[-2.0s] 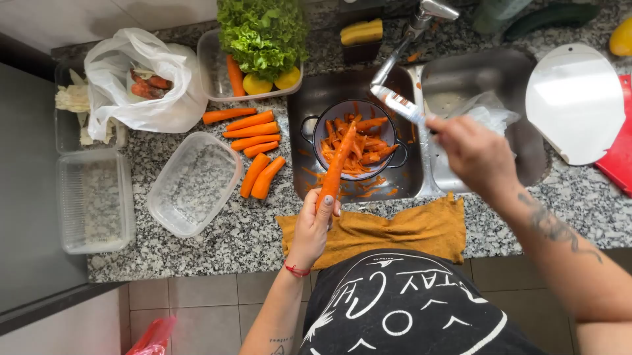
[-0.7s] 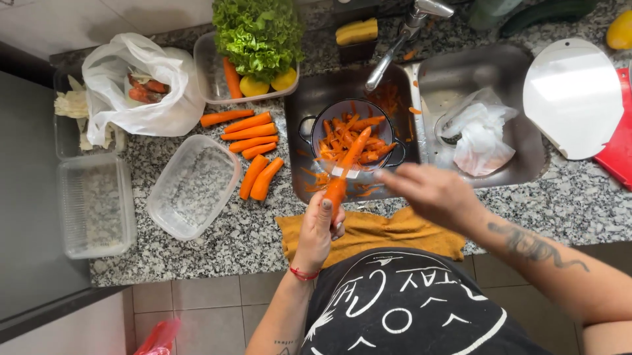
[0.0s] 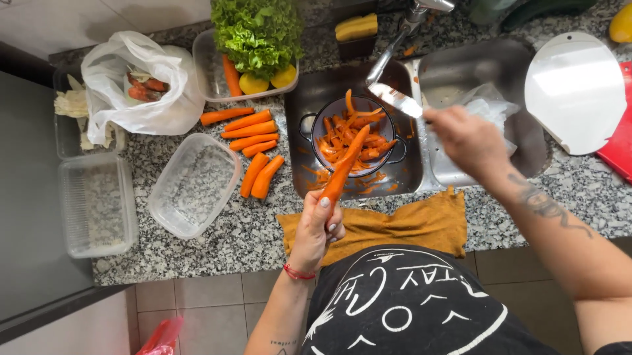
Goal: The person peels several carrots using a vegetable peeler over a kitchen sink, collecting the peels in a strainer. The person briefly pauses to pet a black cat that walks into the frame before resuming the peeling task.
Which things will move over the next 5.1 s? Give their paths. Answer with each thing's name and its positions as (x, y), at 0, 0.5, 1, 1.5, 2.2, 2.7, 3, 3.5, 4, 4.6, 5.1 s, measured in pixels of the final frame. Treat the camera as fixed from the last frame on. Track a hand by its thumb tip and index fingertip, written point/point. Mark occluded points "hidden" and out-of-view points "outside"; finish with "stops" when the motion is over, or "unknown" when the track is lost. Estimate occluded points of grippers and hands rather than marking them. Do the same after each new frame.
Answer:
metal vegetable peeler with black handle: (401, 102) (380, 129) (365, 161) (371, 151) (393, 111) (365, 142) (360, 152) (366, 138) (349, 183) (366, 159) (387, 124)
thick carrot: (344, 169) (348, 172) (345, 178) (343, 175) (342, 180) (344, 188) (323, 169) (337, 166) (353, 167) (346, 166) (355, 175)
left hand: (323, 198)/(328, 193) (320, 194)/(339, 191) (336, 204)/(330, 197) (327, 201)/(324, 199) (333, 211)/(323, 197) (341, 202)/(327, 187) (287, 163)/(312, 154) (345, 185)/(334, 160) (351, 193)/(351, 189) (347, 187)/(353, 182) (353, 198)/(352, 186)
right hand: (430, 131)/(420, 116) (423, 148)/(403, 139) (407, 174)/(387, 168) (414, 166)/(392, 155) (421, 131)/(409, 131) (379, 145)/(381, 176) (371, 161)/(371, 179) (383, 166)/(381, 142) (380, 198)/(368, 184) (400, 173)/(387, 160) (416, 144)/(405, 130)

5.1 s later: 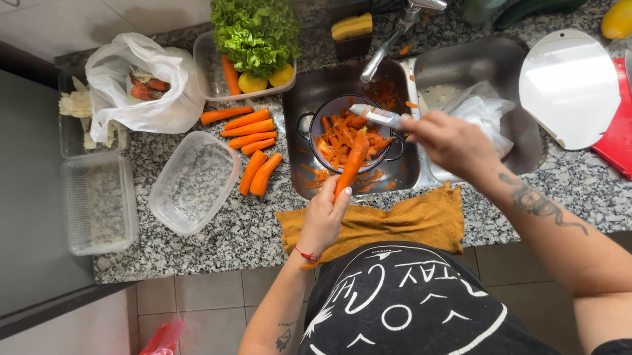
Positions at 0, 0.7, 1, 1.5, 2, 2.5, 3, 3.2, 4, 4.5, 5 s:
metal vegetable peeler with black handle: (382, 117) (364, 172) (397, 117) (375, 124) (374, 126) (386, 111) (382, 118) (370, 133) (362, 153) (352, 164) (368, 132)
left hand: (349, 190)/(348, 179) (339, 190)/(349, 187) (336, 187)/(354, 192) (331, 174)/(343, 170) (341, 179)/(347, 187) (337, 181)/(348, 192) (333, 182)/(349, 194) (341, 184)/(347, 196) (336, 180)/(344, 189) (331, 180)/(348, 195) (329, 177)/(347, 193)
right hand: (411, 137)/(400, 123) (395, 186)/(380, 175) (427, 139)/(417, 127) (403, 148)/(397, 131) (403, 147)/(390, 132) (414, 135)/(408, 122) (416, 142)/(399, 132) (404, 152)/(388, 142) (397, 166)/(381, 156) (388, 180)/(371, 168) (399, 155)/(386, 139)

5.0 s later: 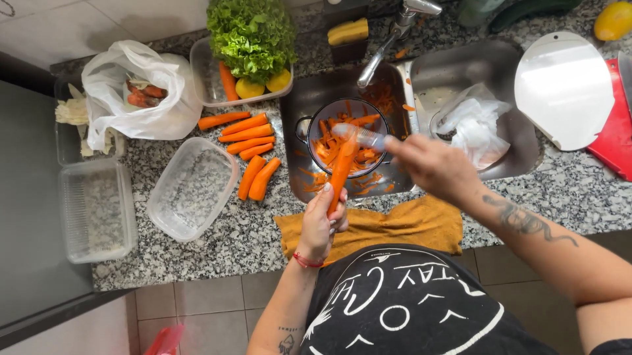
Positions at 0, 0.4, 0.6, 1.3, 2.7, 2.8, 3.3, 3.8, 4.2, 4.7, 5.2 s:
metal vegetable peeler with black handle: (366, 138) (352, 159) (393, 109) (388, 115) (376, 142) (375, 138) (382, 158) (380, 152) (366, 162) (362, 163) (393, 128)
thick carrot: (341, 175) (336, 172) (339, 174) (341, 172) (363, 175) (361, 173) (360, 180) (361, 176) (346, 182) (349, 188) (354, 177)
left hand: (328, 183)/(346, 198) (325, 180)/(343, 196) (326, 184)/(345, 201) (329, 184)/(345, 195) (348, 188)/(352, 177) (345, 188)/(348, 178) (347, 187)/(359, 189) (349, 187)/(357, 192) (346, 186)/(345, 178) (339, 181)/(360, 192) (342, 177)/(365, 181)
right hand: (397, 160)/(384, 144) (387, 172)/(375, 160) (416, 131)/(409, 119) (419, 137)/(410, 121) (381, 167)/(393, 170) (379, 160)/(388, 170) (377, 165)/(389, 190) (379, 159)/(391, 189) (376, 169)/(396, 178) (376, 174)/(397, 173) (381, 156)/(377, 146)

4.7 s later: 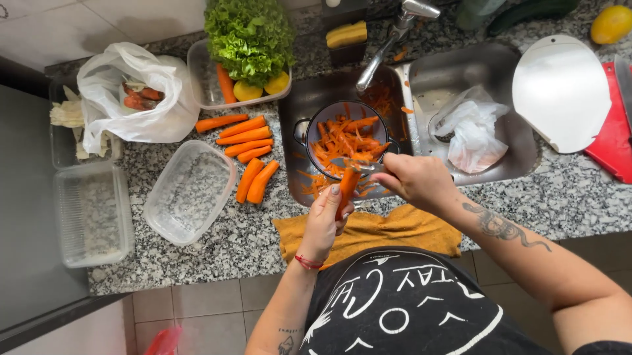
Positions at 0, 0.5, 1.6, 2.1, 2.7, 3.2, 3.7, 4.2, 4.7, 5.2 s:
metal vegetable peeler with black handle: (359, 166) (391, 130) (400, 132) (400, 137) (389, 3) (385, 12) (450, 49) (364, 139) (373, 96) (363, 105)
thick carrot: (347, 191) (352, 180) (241, 122) (220, 127) stops
slender carrot: hidden hidden hidden hidden hidden hidden (353, 104) (338, 123) (363, 108) (371, 116)
left hand: (337, 184)/(358, 195) (340, 180)/(363, 184) (255, 115)/(251, 116) (325, 136)/(328, 132) (334, 116)/(333, 115) (357, 98)/(358, 94) (319, 101)/(319, 96) (322, 122)/(334, 129) (372, 106)/(365, 108) (375, 119)/(372, 118)
right hand: (373, 177)/(395, 176) (378, 159)/(374, 148) (399, 158)/(401, 147) (416, 160)/(410, 139) (422, 21)/outside (425, 21)/outside (426, 71)/(426, 74) (352, 111)/(353, 112) (397, 115)/(388, 96) (384, 126)/(381, 109)

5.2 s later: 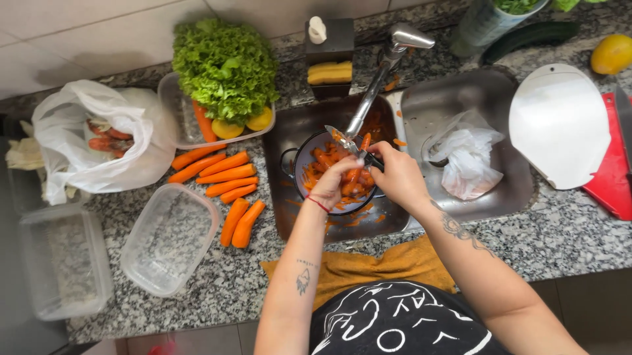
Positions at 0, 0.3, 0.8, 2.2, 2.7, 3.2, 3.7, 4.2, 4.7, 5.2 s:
metal vegetable peeler with black handle: (351, 147) (359, 159) (407, 153) (410, 94) (380, 127) (387, 154) (411, 70) (410, 105) (338, 248) (402, 176)
slender carrot: (359, 156) (335, 142) hidden (335, 176) (331, 184) (348, 157) (354, 133) (308, 179) (338, 211) (326, 226)
left hand: (363, 161)/(361, 155) (341, 135)/(345, 141) (355, 146)/(359, 139) (341, 185)/(330, 183) (331, 191)/(324, 189) (356, 165)/(346, 159) (354, 142)/(348, 138) (315, 207)/(313, 199) (341, 252)/(343, 243) (337, 266)/(333, 244)
right hand: (373, 170)/(370, 151) (379, 180)/(375, 162) (428, 180)/(424, 162) (414, 99)/(419, 93) (396, 140)/(385, 140) (408, 157)/(385, 143) (430, 76)/(431, 45) (412, 145)/(435, 125) (379, 264)/(364, 246) (434, 209)/(434, 189)

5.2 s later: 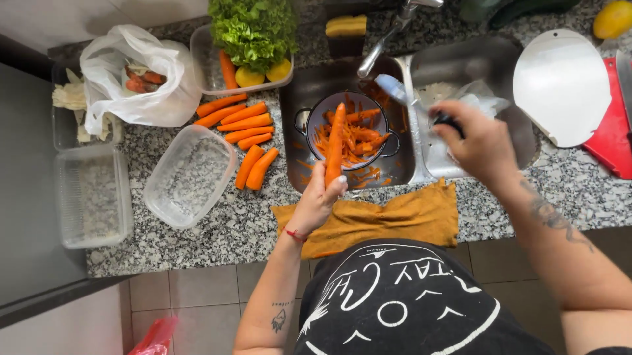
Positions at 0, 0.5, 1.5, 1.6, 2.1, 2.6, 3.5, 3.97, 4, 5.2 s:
metal vegetable peeler with black handle: (407, 99) (422, 89) (410, 94) (411, 90) (408, 97) (398, 98) (350, 157) (360, 137) (355, 147) (362, 154)
slender carrot: (336, 146) (347, 153) (352, 150) (349, 150) (344, 155) (341, 150) (342, 150) (333, 160) (335, 157) (341, 168)
left hand: (344, 178)/(341, 169) (347, 186)/(345, 175) (334, 174)/(348, 167) (334, 174)/(343, 168) (334, 179)/(340, 180) (329, 175)/(336, 166) (315, 170)/(339, 172) (314, 171)/(337, 173) (315, 171)/(338, 173) (316, 179)/(336, 180)
right hand: (435, 130)/(435, 109) (447, 115)/(446, 99) (439, 116)/(435, 103) (437, 117)/(437, 104) (433, 121)/(433, 109) (424, 120)/(421, 111) (388, 173)/(375, 164) (393, 160)/(387, 150) (389, 167)/(382, 159) (394, 176)/(387, 166)

